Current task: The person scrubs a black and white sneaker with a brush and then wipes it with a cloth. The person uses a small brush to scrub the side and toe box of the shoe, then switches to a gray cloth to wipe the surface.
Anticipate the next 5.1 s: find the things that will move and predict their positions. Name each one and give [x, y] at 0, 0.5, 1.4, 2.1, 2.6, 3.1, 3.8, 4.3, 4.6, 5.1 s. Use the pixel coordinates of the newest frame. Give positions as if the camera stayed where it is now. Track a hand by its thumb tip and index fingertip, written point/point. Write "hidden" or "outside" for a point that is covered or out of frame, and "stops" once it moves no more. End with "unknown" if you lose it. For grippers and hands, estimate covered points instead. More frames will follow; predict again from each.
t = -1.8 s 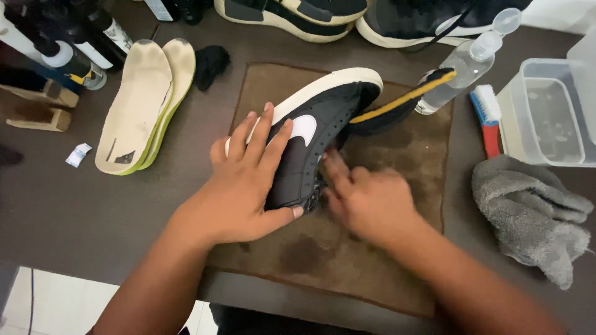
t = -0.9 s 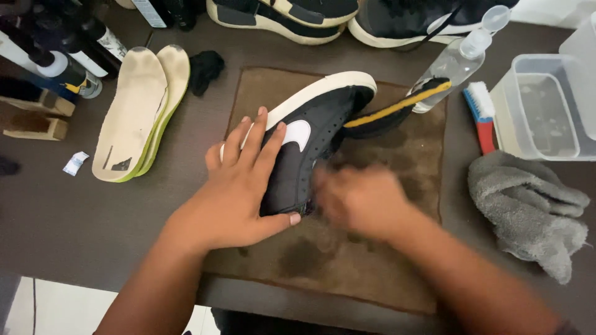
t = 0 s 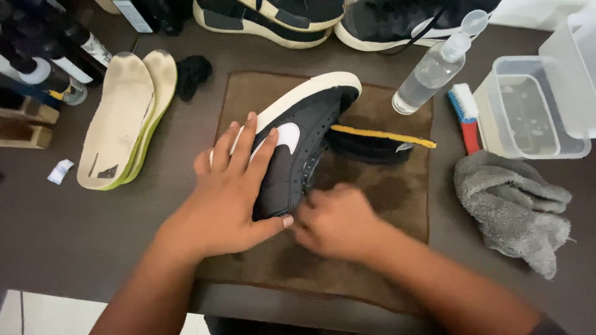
brown wooden scrub brush: [300, 221] [305, 201] [314, 164] [318, 158] [285, 239] [313, 174] [311, 181] [291, 237] [295, 229] [308, 167]
left hand: [290, 221]/[274, 134] [290, 216]/[272, 134] [282, 210]/[270, 131] [283, 214]/[269, 130] [284, 217]/[265, 131] [289, 217]/[264, 131] [295, 214]/[264, 127] [293, 216]/[265, 130] [289, 212]/[262, 128] [278, 202]/[263, 130]
right hand: [293, 225]/[314, 220] [320, 179]/[321, 143] [318, 185]/[310, 162] [322, 176]/[315, 148] [281, 253]/[280, 228] [311, 193]/[311, 158] [310, 200]/[309, 164] [288, 254]/[284, 224] [290, 247]/[291, 224] [313, 185]/[305, 152]

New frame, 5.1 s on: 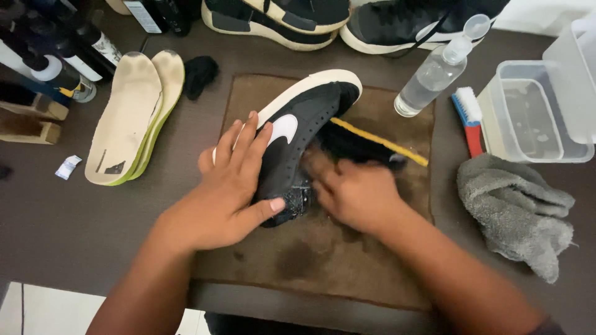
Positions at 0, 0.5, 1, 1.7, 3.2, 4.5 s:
brown wooden scrub brush: [311, 167] [285, 216] [288, 224] [292, 234] [315, 185] [300, 212]
left hand: [282, 201]/[268, 129] [286, 203]/[274, 130] [288, 206]/[273, 133] [294, 213]/[277, 134] [288, 206]/[272, 130] [284, 206]/[281, 134]
right hand: [315, 185]/[309, 153] [281, 230]/[287, 217] [311, 206]/[309, 182] [284, 242]/[300, 234] [330, 211]/[306, 177] [317, 247]/[290, 205]

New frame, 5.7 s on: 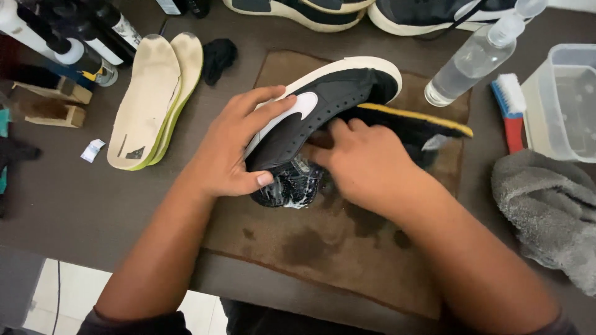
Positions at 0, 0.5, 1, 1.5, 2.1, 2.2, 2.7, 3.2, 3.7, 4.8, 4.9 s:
brown wooden scrub brush: [319, 141] [293, 156] [284, 175] [272, 211] [274, 204] [283, 206] [293, 190] [280, 198] [265, 206] [283, 191] [283, 200]
left hand: [270, 178]/[292, 101] [266, 169]/[291, 98] [263, 177]/[294, 106] [265, 175]/[289, 103] [272, 184]/[291, 108] [269, 179]/[290, 107] [270, 190]/[289, 110] [271, 192]/[290, 111] [272, 188]/[289, 109] stops
right hand: [334, 172]/[304, 153] [290, 177]/[280, 164] [272, 194]/[276, 180] [264, 226]/[268, 180] [261, 210]/[279, 205] [278, 232]/[269, 181] [303, 223]/[293, 188] [294, 195]/[308, 192] [256, 214]/[281, 214] [278, 189]/[294, 184] [279, 205]/[290, 193]

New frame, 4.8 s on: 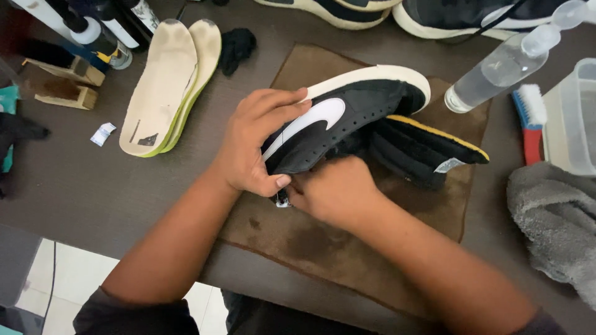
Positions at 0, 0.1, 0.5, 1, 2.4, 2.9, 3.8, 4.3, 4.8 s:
brown wooden scrub brush: [294, 186] [295, 195] [303, 189] [315, 191] [312, 191] [324, 185] [348, 171] [344, 179] [330, 186]
left hand: [288, 180]/[309, 107] [289, 182]/[309, 106] [286, 182]/[309, 106] [286, 181]/[308, 105] [295, 179]/[310, 102] [298, 182]/[312, 104] [302, 186]/[311, 109] stops
right hand: [289, 184]/[306, 181] [290, 201]/[302, 189] [300, 197]/[308, 181] [315, 221]/[306, 173] [305, 212]/[310, 185] [318, 193]/[332, 188] [341, 193]/[362, 184] [345, 205]/[354, 188] [322, 204]/[335, 190]

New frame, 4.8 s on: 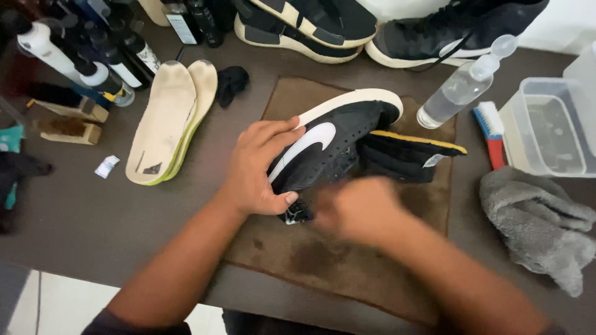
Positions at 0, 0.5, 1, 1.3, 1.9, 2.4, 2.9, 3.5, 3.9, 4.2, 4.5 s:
black sneaker with white swoosh: [329, 144] [329, 145] [330, 144] [329, 146] [327, 148] [329, 151] [329, 158] [311, 163] [311, 164] [315, 164] [319, 164]
brown wooden scrub brush: [323, 202] [335, 186] [303, 222] [315, 214] [302, 229] [324, 214] [510, 158] [490, 158] [478, 156] [457, 152] [450, 156]
left hand: [301, 199]/[305, 130] [303, 200]/[305, 130] [301, 196]/[305, 131] [301, 201]/[304, 134] [303, 204]/[304, 136] [302, 207]/[305, 135] [300, 181]/[288, 116] [268, 150]/[272, 156] [269, 152]/[275, 156] [272, 156]/[275, 134] [281, 165]/[283, 132]
right hand: [317, 219]/[328, 206] [326, 206]/[342, 188] [301, 237]/[298, 204] [323, 245]/[337, 231] [297, 252]/[310, 231] [332, 241]/[316, 203] [490, 184]/[535, 163] [488, 180]/[508, 164] [469, 177]/[489, 155] [456, 186]/[457, 157] [446, 194]/[454, 160]

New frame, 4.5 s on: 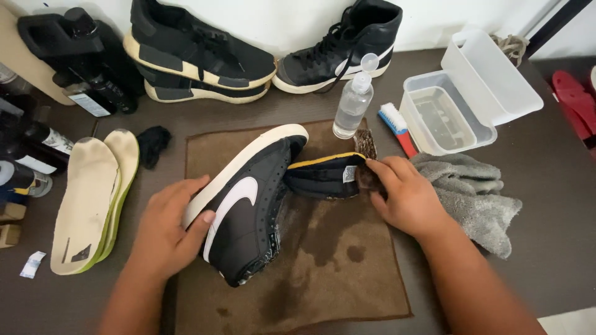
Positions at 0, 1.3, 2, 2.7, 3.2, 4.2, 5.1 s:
gray cloth: [470, 198] [291, 193] [294, 170] [287, 206] [281, 236] [328, 178] [288, 248]
left hand: [209, 214]/[206, 180] [249, 253]/[236, 185] [242, 255]/[235, 188] [246, 254]/[234, 185] [249, 254]/[236, 189] [241, 255]/[234, 192] [241, 254]/[234, 189]
right hand: [376, 192]/[370, 160] [287, 223]/[267, 206] [270, 206]/[273, 209] [263, 233]/[272, 237] [279, 258]/[262, 259] [287, 205]/[292, 202] [308, 263]/[270, 252]

